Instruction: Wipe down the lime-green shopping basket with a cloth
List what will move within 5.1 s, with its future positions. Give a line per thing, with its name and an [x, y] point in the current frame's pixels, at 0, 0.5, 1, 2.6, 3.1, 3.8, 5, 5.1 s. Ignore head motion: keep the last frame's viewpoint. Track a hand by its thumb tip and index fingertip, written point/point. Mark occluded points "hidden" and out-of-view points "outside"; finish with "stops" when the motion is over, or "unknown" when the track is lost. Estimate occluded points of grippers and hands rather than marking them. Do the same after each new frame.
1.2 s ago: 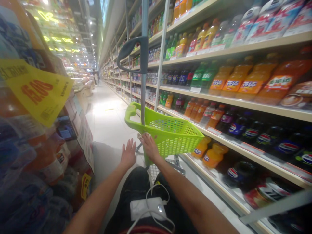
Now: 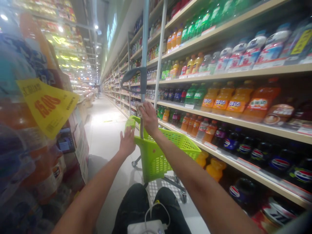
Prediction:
lime-green shopping basket cart: [163, 150] [163, 150] [162, 146] [160, 143] [158, 144] [153, 148] [151, 151] [151, 152]
small white cloth: [140, 107] [137, 127] [143, 138] [149, 140] [158, 140] [166, 138] [168, 142] [162, 142]
left hand: [133, 137]/[133, 125] [130, 140]/[132, 128] [130, 140]/[133, 129] [142, 139]/[142, 133] [149, 141]/[149, 135] [157, 143]/[153, 132] [146, 145]/[144, 131] [145, 146]/[144, 131]
right hand: [143, 111]/[138, 103] [142, 129]/[135, 125] [149, 139]/[144, 132] [153, 140]/[148, 133] [160, 138]/[154, 135] [169, 136]/[163, 130] [170, 144]/[165, 135] [166, 145]/[160, 136]

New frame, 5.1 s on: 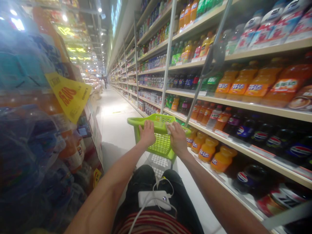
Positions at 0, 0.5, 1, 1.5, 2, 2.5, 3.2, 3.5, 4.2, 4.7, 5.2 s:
small white cloth: [169, 127] [177, 127] [178, 126] [172, 125] [166, 125] [160, 126] [160, 125] [143, 122] [150, 122] [162, 125] [159, 124]
left hand: [153, 130]/[152, 117] [153, 132]/[152, 118] [155, 132]/[153, 117] [163, 123]/[167, 115] [164, 123]/[168, 118] [164, 124]/[163, 118] [162, 124]/[162, 121] [146, 120]/[147, 117] [150, 121]/[151, 116] [158, 124]/[162, 120] [155, 122]/[158, 118]
right hand: [172, 129]/[167, 121] [177, 129]/[173, 121] [180, 128]/[176, 119] [163, 127]/[164, 115] [173, 131]/[171, 120] [170, 132]/[169, 121] [172, 134]/[169, 124] [173, 135]/[169, 124] [174, 135]/[169, 125] [178, 133]/[174, 124] [174, 128]/[174, 120]

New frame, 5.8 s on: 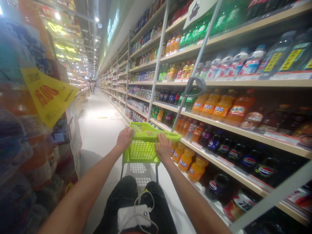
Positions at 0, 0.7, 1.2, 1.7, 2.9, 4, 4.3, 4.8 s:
lime-green shopping basket cart: [145, 142] [146, 142] [148, 141] [146, 141] [150, 142] [149, 140] [150, 139] [154, 141]
small white cloth: [132, 132] [141, 135] [159, 140] [156, 137] [141, 139] [147, 136] [145, 136] [131, 137]
left hand: [131, 130]/[134, 127] [140, 131]/[142, 128] [158, 138]/[161, 134] [155, 136]/[159, 132] [140, 137]/[142, 130] [149, 138]/[153, 133] [146, 139]/[151, 134] [134, 140]/[139, 135]
right hand: [156, 136]/[156, 129] [155, 136]/[156, 129] [167, 135]/[167, 128] [166, 138]/[163, 133] [172, 138]/[172, 133] [164, 141]/[161, 135] [170, 140]/[166, 136] [176, 142]/[176, 136]

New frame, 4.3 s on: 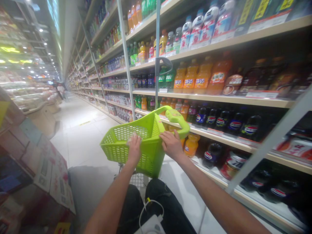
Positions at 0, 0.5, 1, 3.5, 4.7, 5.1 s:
small white cloth: [135, 138] [119, 145] [123, 144] [125, 156] [133, 141] [136, 141]
left hand: [137, 140]/[141, 133] [123, 146]/[127, 138] [123, 143]/[124, 136] [138, 150]/[141, 147] [123, 154]/[123, 145] [137, 143]/[134, 138]
right hand: [163, 135]/[158, 131] [170, 133]/[168, 127] [170, 132]/[167, 126] [126, 161]/[121, 152] [136, 138]/[132, 135] [140, 139]/[135, 134]

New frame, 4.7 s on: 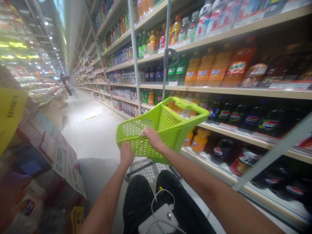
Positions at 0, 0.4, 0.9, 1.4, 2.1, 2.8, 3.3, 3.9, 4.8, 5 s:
small white cloth: [143, 133] [147, 133] [152, 134] [157, 134] [162, 139] [184, 138] [182, 134] [173, 132] [157, 146] [149, 136]
left hand: [134, 146]/[133, 137] [148, 135]/[145, 130] [155, 131]/[154, 130] [160, 131]/[157, 130] [169, 136]/[164, 135] [164, 152]/[164, 146] [160, 152]/[160, 140] [158, 150]/[157, 137] [146, 155]/[146, 142] [144, 155]/[142, 142]
right hand: [147, 131]/[142, 127] [151, 132]/[146, 127] [158, 131]/[155, 126] [161, 129]/[159, 127] [164, 147]/[162, 133] [187, 140]/[179, 133] [183, 138]/[176, 131] [174, 137]/[167, 130] [159, 149]/[151, 144] [152, 142]/[146, 135]

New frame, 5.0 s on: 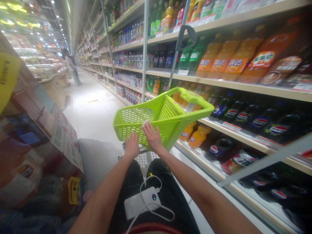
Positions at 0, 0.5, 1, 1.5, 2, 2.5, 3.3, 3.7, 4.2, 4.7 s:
small white cloth: [146, 125] [137, 134] [126, 135] [123, 130] [128, 124] [132, 133] [142, 125] [147, 136] [155, 137] [164, 140]
left hand: [138, 142]/[138, 130] [128, 144]/[128, 133] [118, 146]/[117, 136] [117, 146]/[117, 135] [122, 144]/[122, 133] [126, 142]/[127, 132] [134, 140]/[134, 128] [140, 141]/[142, 129] [147, 141]/[151, 129] [156, 140]/[159, 128]
right hand: [148, 131]/[142, 123] [138, 137]/[133, 132] [126, 138]/[121, 135] [124, 133]/[118, 130] [131, 130]/[124, 124] [135, 137]/[129, 132] [145, 131]/[139, 124] [150, 139]/[145, 134] [159, 142]/[153, 135] [171, 143]/[162, 136]

